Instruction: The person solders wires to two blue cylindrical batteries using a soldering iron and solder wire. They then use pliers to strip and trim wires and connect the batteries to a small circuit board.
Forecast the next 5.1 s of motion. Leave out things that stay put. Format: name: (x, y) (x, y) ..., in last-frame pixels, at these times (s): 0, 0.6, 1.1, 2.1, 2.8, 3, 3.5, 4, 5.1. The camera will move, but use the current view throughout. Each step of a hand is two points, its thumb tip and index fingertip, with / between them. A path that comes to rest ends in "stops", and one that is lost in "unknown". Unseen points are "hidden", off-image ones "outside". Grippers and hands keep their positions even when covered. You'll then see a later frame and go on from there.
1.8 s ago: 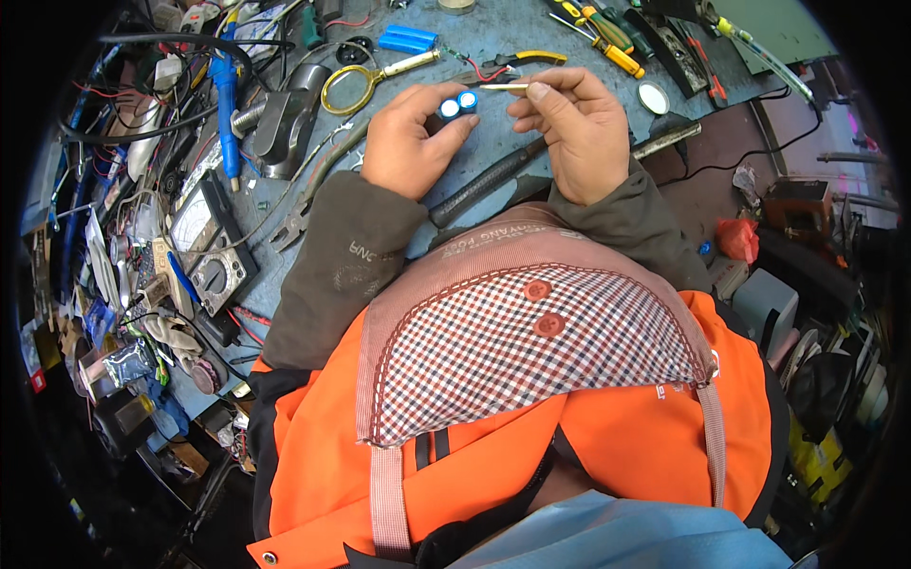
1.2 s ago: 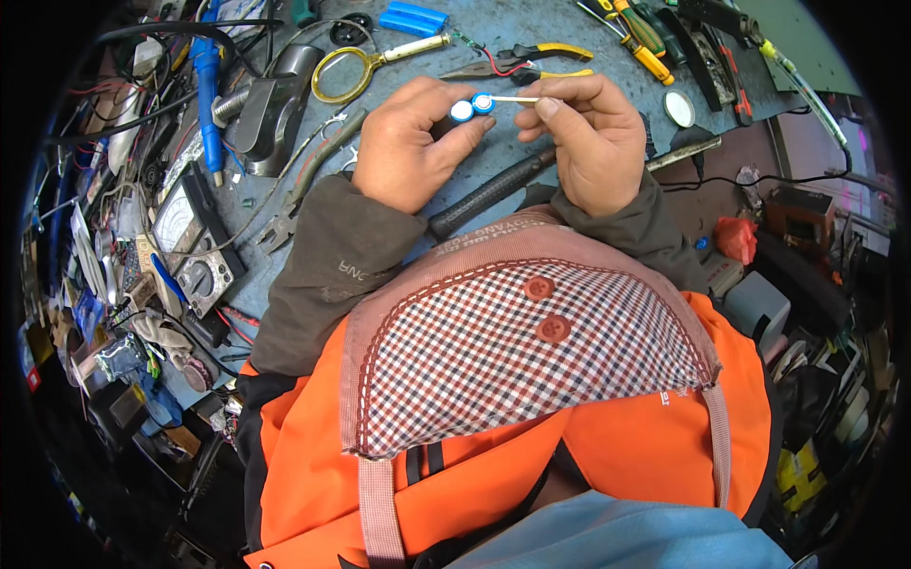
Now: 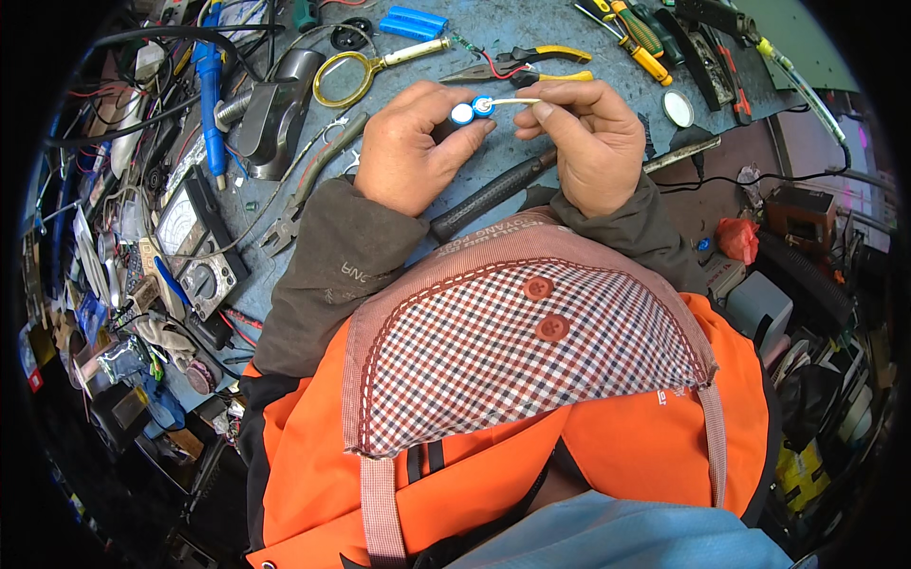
pair of blue cylindrical batteries: (471, 111) (473, 112) (474, 111) (497, 102) hidden hidden hidden (451, 101) (431, 123)
soldering iron with clear handle and yellow collar: (790, 75) (790, 75) (790, 75) (790, 75) (790, 75) (790, 75) (790, 75) (790, 75) (764, 118)
thin pale wooden stick: (517, 101) (515, 100) (498, 110) (511, 58) hidden hidden hidden hidden hidden
left hand: (485, 130)/(477, 97) (485, 131)/(477, 98) (484, 129)/(479, 98) (503, 126)/(494, 94) (530, 115)/(524, 67) (521, 112)/(515, 65) (511, 127)/(505, 88) (469, 114)/(461, 89) (436, 132)/(432, 105)
right hand: (544, 106)/(536, 90) (540, 107)/(533, 89) (523, 121)/(518, 105) (544, 76)/(537, 51) (175, 160)/(179, 158) (186, 187)/(180, 181) (164, 207)/(150, 188) (761, 69)/(764, 65) (768, 99)/(769, 102)

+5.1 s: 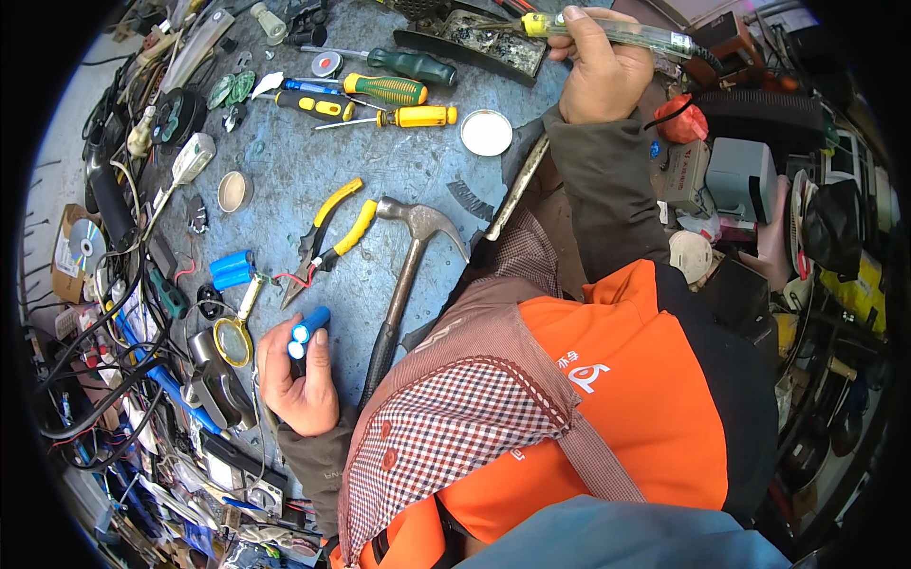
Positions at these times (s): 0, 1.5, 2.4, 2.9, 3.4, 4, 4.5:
pair of blue cylindrical batteries: (306, 333) (306, 334) (306, 333) (306, 333) (308, 334) (306, 316) (310, 313)
soldering iron with clear handle and yellow collar: (598, 30) (583, 31) (584, 33) (581, 33) (572, 27) (449, 173) (429, 177)
left hand: (315, 335)/(296, 319) (317, 338)/(296, 320) (316, 336)/(295, 321) (316, 335)/(295, 320) (316, 336)/(297, 321) (326, 316)/(302, 305) (328, 317)/(306, 304)
right hand: (577, 14)/(581, 16) (559, 15)/(561, 15) (563, 19)/(562, 17) (559, 18)/(559, 16) (551, 14)/(554, 13) (435, 195)/(412, 184) (402, 212)/(384, 201)

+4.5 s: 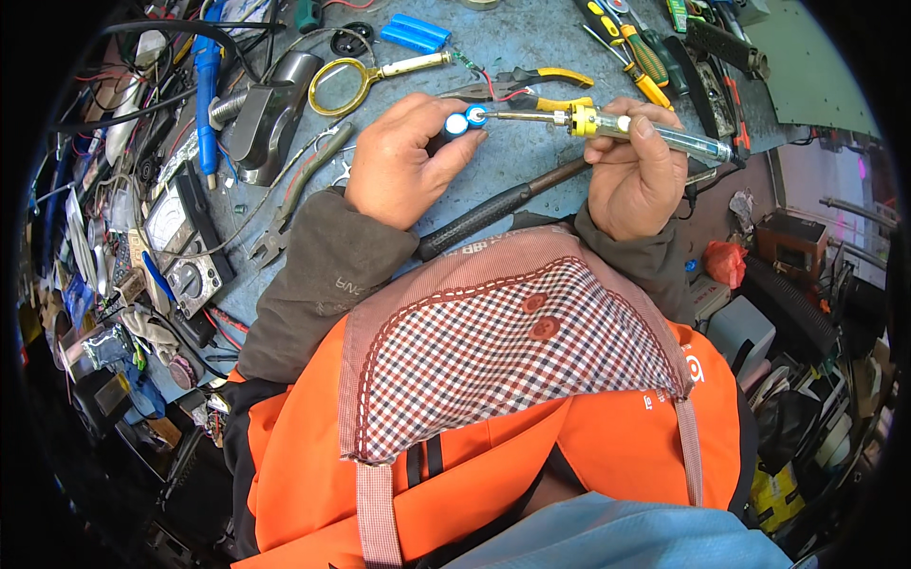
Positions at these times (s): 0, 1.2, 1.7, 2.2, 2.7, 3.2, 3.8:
right hand: (649, 126)/(636, 109) (646, 124)/(635, 109) (638, 125)/(629, 108) (630, 128)/(620, 107) (630, 127)/(622, 109) (630, 129)/(624, 109) (650, 133)/(643, 117)

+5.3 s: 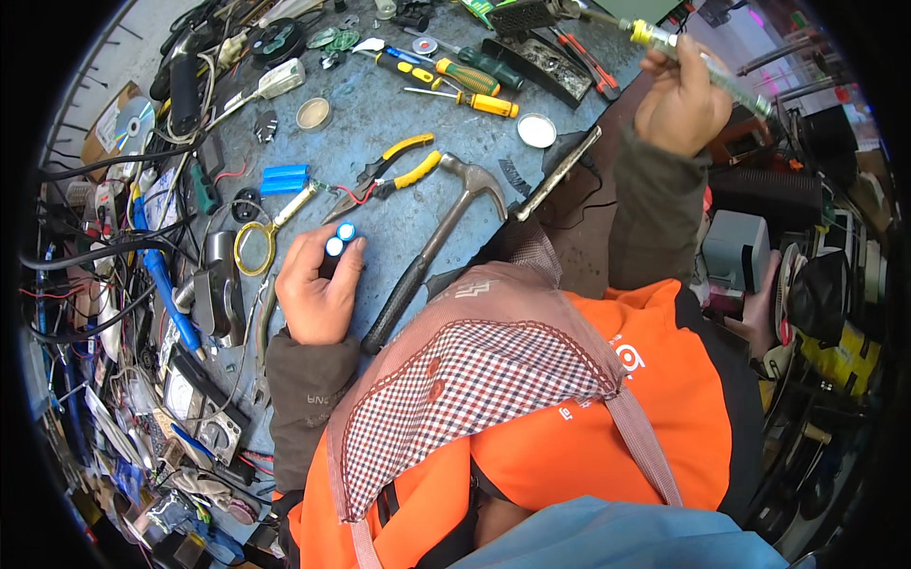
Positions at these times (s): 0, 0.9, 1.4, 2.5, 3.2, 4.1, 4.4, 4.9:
pair of blue cylindrical batteries: (339, 242) (347, 232) (354, 232) (360, 226) (344, 240) stops
soldering iron with clear handle and yellow collar: (683, 55) (631, 9) (610, 10) stops
left hand: (358, 242)/(342, 225) (364, 241)/(347, 222) (369, 241)/(354, 222) (377, 250)/(341, 205) (301, 281)/(278, 261) (309, 262)/(296, 258) (226, 357)/(208, 352) (199, 426)/(186, 418)
right hand: (685, 42)/(682, 39) outside (604, 40)/(599, 32) (398, 245)/(369, 203) (474, 235)/(460, 224) (436, 266)/(430, 263) (432, 271)/(427, 269) (441, 274)/(432, 270)

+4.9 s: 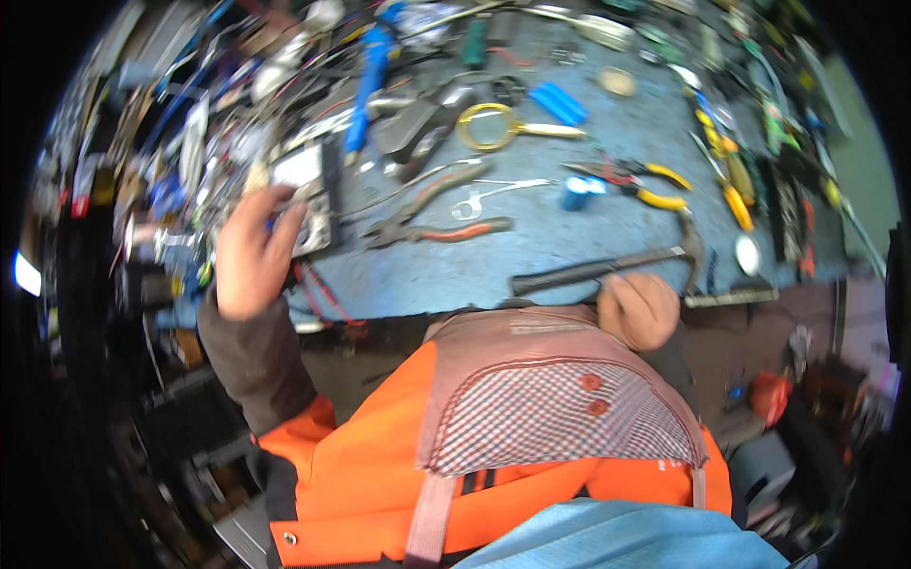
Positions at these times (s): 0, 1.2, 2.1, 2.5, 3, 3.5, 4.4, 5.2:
blue desoldering pump: (370, 83) (357, 102) (375, 96) stops
left hand: (298, 209)/(291, 193) (364, 99)/(355, 90) (315, 131)/(309, 135) (318, 135)/(311, 133) (311, 136)/(310, 132) (279, 118)/(278, 105) (281, 110)/(280, 86) (288, 108)/(273, 106)
right hand: (609, 284)/(612, 276) (627, 281)/(633, 272) (633, 284)/(637, 275) stops

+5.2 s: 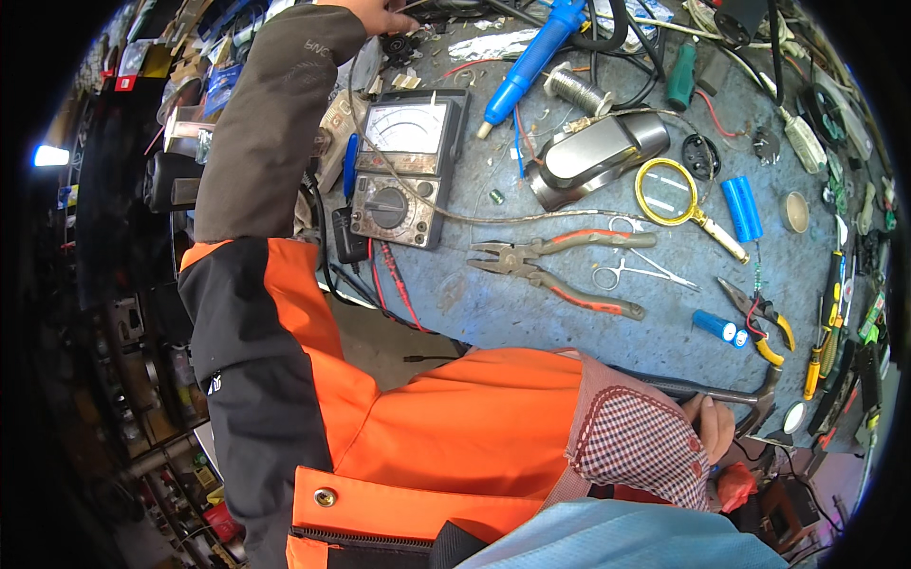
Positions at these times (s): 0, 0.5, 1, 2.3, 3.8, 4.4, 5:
left hand: (403, 31)/(383, 22) (401, 39)/(384, 16) (367, 35)/(339, 33) outside outside outside outside

